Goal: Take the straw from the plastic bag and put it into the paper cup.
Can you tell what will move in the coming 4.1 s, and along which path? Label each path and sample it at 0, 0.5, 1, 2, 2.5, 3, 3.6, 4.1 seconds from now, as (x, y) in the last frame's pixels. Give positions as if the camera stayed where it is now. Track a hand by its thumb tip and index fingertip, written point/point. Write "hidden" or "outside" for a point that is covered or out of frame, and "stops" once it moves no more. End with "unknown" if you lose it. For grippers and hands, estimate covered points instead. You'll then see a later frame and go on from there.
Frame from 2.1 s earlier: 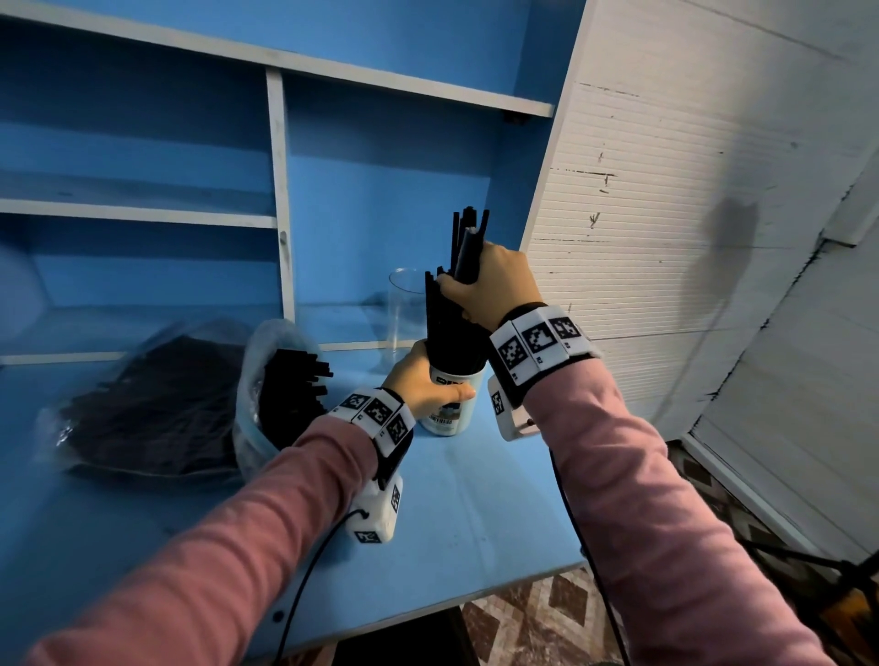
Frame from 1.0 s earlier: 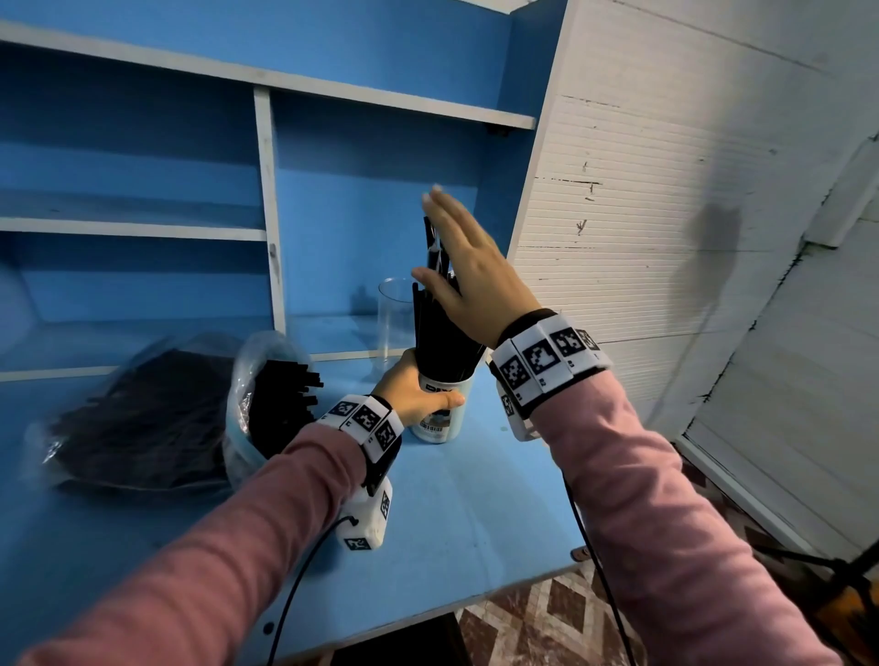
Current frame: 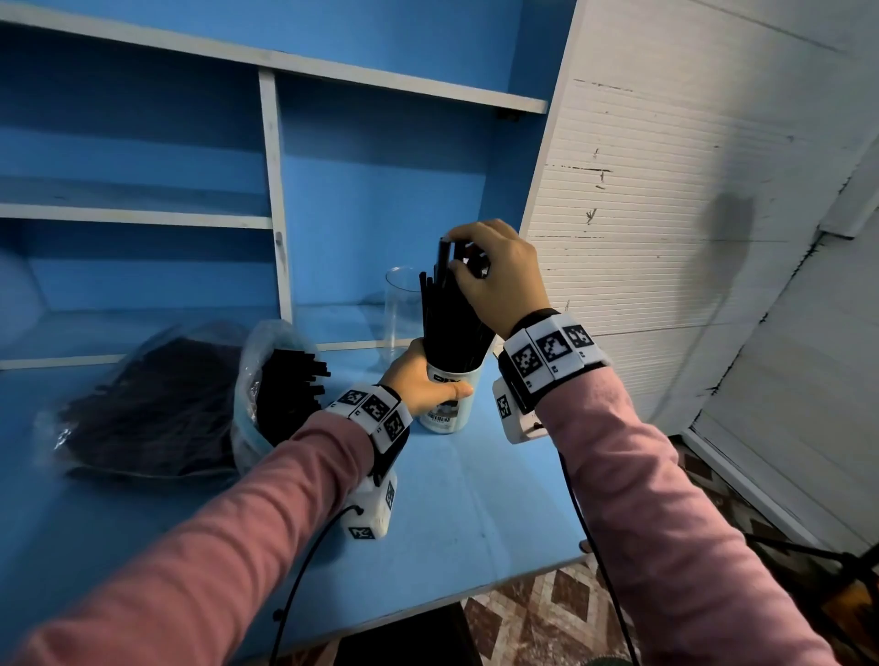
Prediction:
white DIY paper cup: (448, 401) (446, 399) (446, 400) (428, 401) (417, 401) stops
bunch of black straws: (452, 291) (446, 294) (445, 310) hidden hidden hidden hidden hidden
left hand: (468, 386)/(444, 348) (467, 386)/(443, 349) (467, 386)/(441, 350) (288, 330)/(295, 301) (254, 364)/(267, 332) (241, 349)/(250, 314) (234, 337)/(236, 300) (227, 336)/(227, 298)
right hand: (458, 262)/(447, 236) (457, 264)/(446, 257) (442, 278)/(438, 262) (330, 340)/(319, 335) (298, 369)/(296, 361) (299, 353)/(289, 344) (282, 363)/(279, 349) (288, 358)/(280, 342)

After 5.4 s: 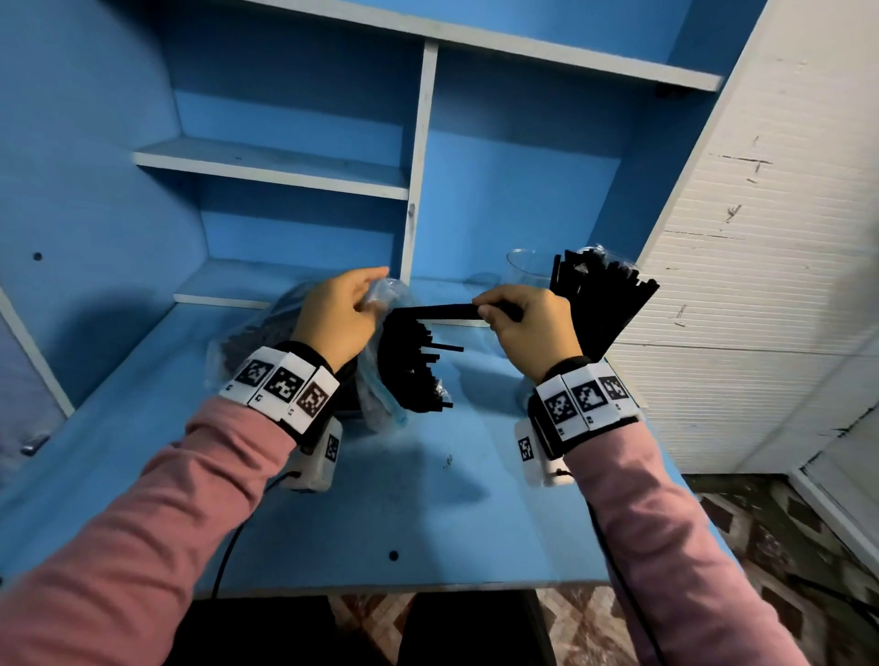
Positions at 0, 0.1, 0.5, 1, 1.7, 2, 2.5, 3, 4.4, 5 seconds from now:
bunch of black straws: (446, 312) (450, 314) (507, 283) (522, 378) (484, 334) (477, 322) (432, 280) (480, 275) (522, 353) (594, 291)
left hand: (376, 303)/(382, 265) (394, 299)/(398, 257) (514, 290)/(517, 301) (547, 366)/(549, 391) (500, 313)/(515, 331) (495, 302)/(511, 319) (431, 240)/(455, 256) (493, 272)/(512, 279) (557, 362)/(527, 388) (586, 374)/(571, 359)
right hand: (486, 305)/(477, 301) (495, 306)/(486, 303) (536, 255)/(526, 252) (517, 309)/(513, 298) (494, 388)/(512, 382) (499, 387)/(505, 381) (517, 402)/(509, 398) (525, 319)/(521, 311) (525, 304)/(569, 257) (579, 282)/(590, 286)

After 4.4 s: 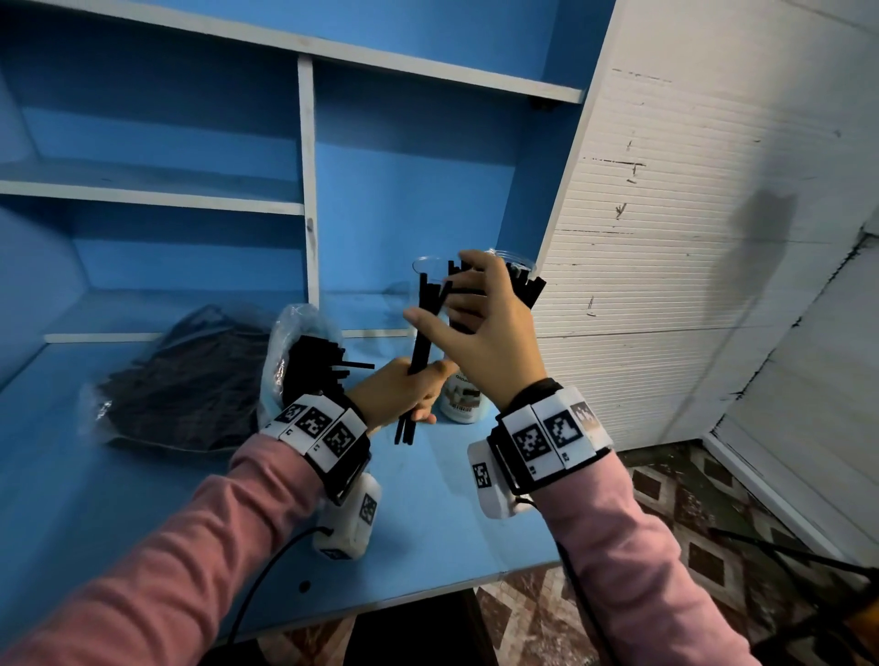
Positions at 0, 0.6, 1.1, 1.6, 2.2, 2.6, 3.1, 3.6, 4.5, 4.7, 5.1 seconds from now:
bunch of black straws: (419, 360) (481, 293) (533, 267) (508, 286) (506, 290) (493, 303) (486, 302) hidden hidden hidden hidden
left hand: (458, 364)/(430, 393) (486, 373)/(470, 360) (492, 377)/(462, 331) (490, 378)/(465, 338) (489, 379)/(465, 339) (488, 378)/(464, 339) (495, 383)/(463, 334) (338, 303)/(342, 278) (287, 329)/(294, 305) stops
right hand: (410, 311)/(451, 263) (462, 285)/(472, 289) (515, 246)/(523, 250) (487, 277)/(499, 281) (499, 253)/(532, 194) (484, 278)/(481, 258) (472, 286)/(480, 249) (384, 330)/(383, 317) (312, 364)/(317, 349) (326, 364)/(316, 352) (353, 353)/(340, 348)

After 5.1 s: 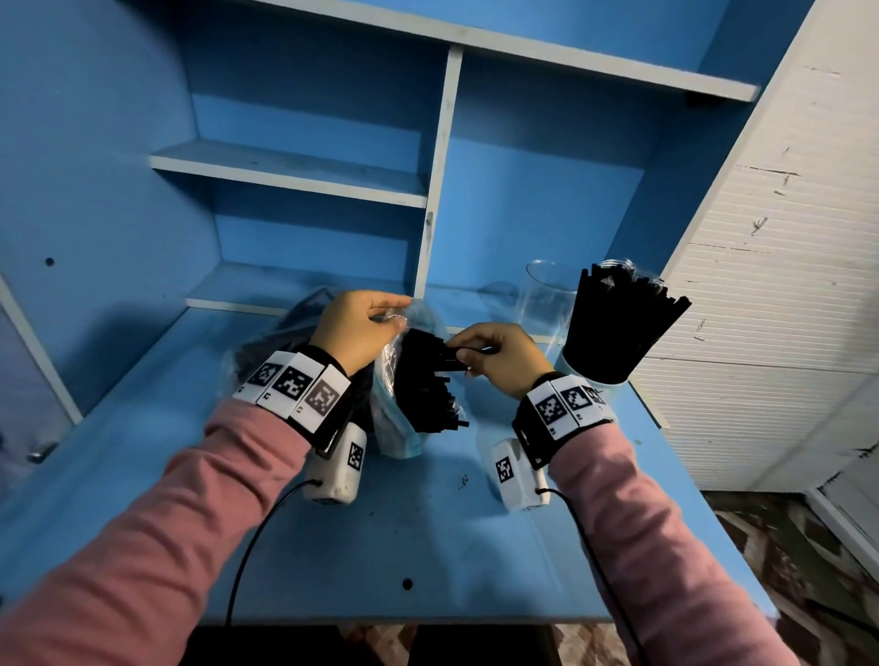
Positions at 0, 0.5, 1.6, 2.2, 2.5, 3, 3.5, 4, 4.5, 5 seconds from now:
bunch of black straws: (446, 357) (441, 364) (525, 307) (546, 379) (539, 389) (538, 391) (524, 389) (536, 394) (573, 369) (629, 334)
left hand: (401, 319)/(407, 297) (401, 321)/(407, 297) (524, 311)/(513, 324) (567, 360)/(586, 369) (564, 391)/(579, 404) (567, 395)/(585, 416) (554, 405)/(568, 418) (563, 423)/(567, 443) (607, 425)/(582, 427) (628, 410)/(612, 405)
right hand: (460, 353)/(450, 346) (454, 364)/(444, 353) (547, 285)/(536, 274) (550, 295)/(541, 287) (541, 317)/(531, 300) (550, 324)/(550, 283) (542, 339)/(545, 297) (532, 345)/(540, 306) (565, 343)/(594, 359) (601, 331)/(622, 356)

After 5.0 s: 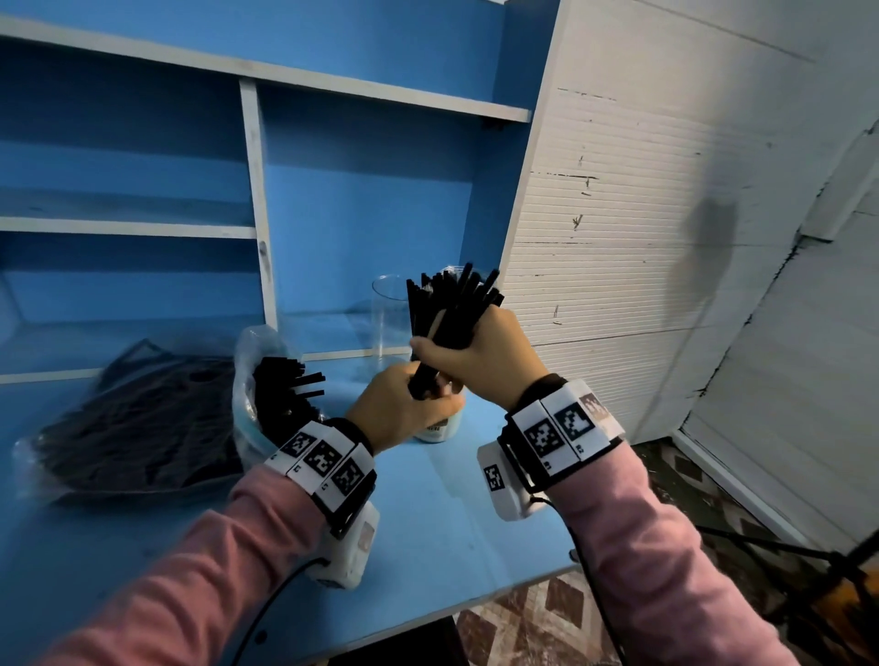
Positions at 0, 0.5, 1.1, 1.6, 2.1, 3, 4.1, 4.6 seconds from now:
bunch of black straws: (448, 334) (493, 280) (475, 294) (460, 307) (460, 303) (458, 312) (465, 313) (456, 323)
left hand: (464, 402)/(447, 401) (461, 396)/(433, 353) stops
right hand: (418, 336)/(442, 354) (472, 275)/(487, 300) (455, 285)/(469, 311) (439, 323)/(462, 311) (447, 309)/(473, 315) (446, 271)/(443, 254) (459, 269)/(455, 235) (442, 288)/(440, 284)

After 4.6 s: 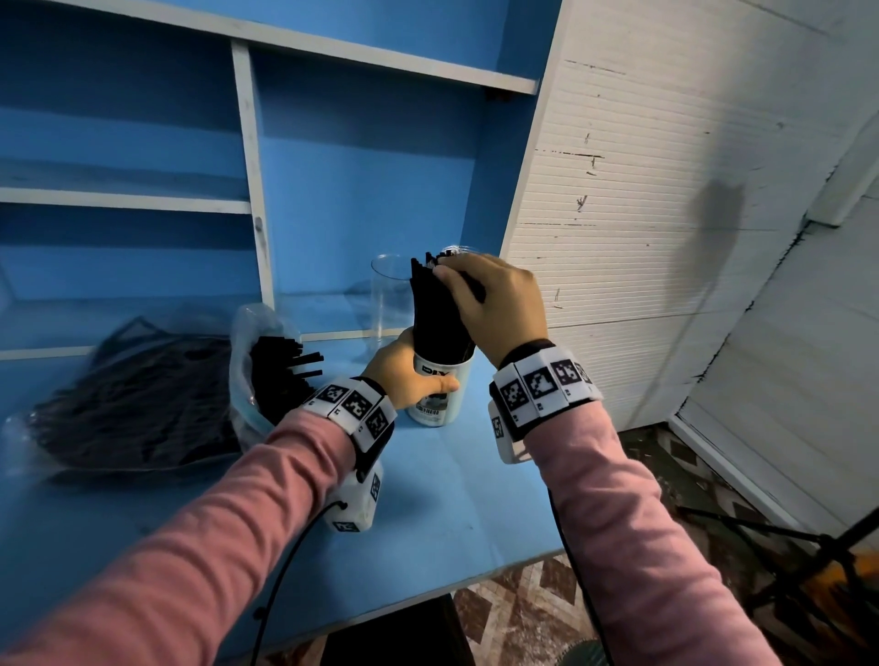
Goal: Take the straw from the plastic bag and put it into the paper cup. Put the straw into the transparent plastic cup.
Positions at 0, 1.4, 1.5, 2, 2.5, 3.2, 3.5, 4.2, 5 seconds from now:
white DIY paper cup: (438, 391) (416, 387) (396, 384) (326, 348) (317, 332) stops
plastic bag of black straws: (161, 395) (161, 395) (164, 402) (136, 399) (106, 393) (135, 394) (138, 393) (139, 422) (110, 443)
transparent plastic cup: (391, 299) (391, 299) (391, 299) (391, 299) (391, 299) (391, 299) (390, 308) (396, 353) (402, 346)
left hand: (455, 380)/(434, 335) (283, 343)/(275, 309) (266, 356)/(270, 325) (216, 352)/(223, 311) (206, 354)/(209, 306) (221, 347)/(224, 298) (222, 350)/(228, 302) (231, 357)/(240, 304) (223, 367)/(232, 312)
right hand: (443, 266)/(441, 262) (404, 377)/(440, 336) (381, 373)/(420, 334) (309, 339)/(352, 308) (301, 321)/(345, 296) (374, 282)/(411, 261) (386, 279)/(415, 269) (407, 327)/(431, 303) (257, 380)/(268, 351)

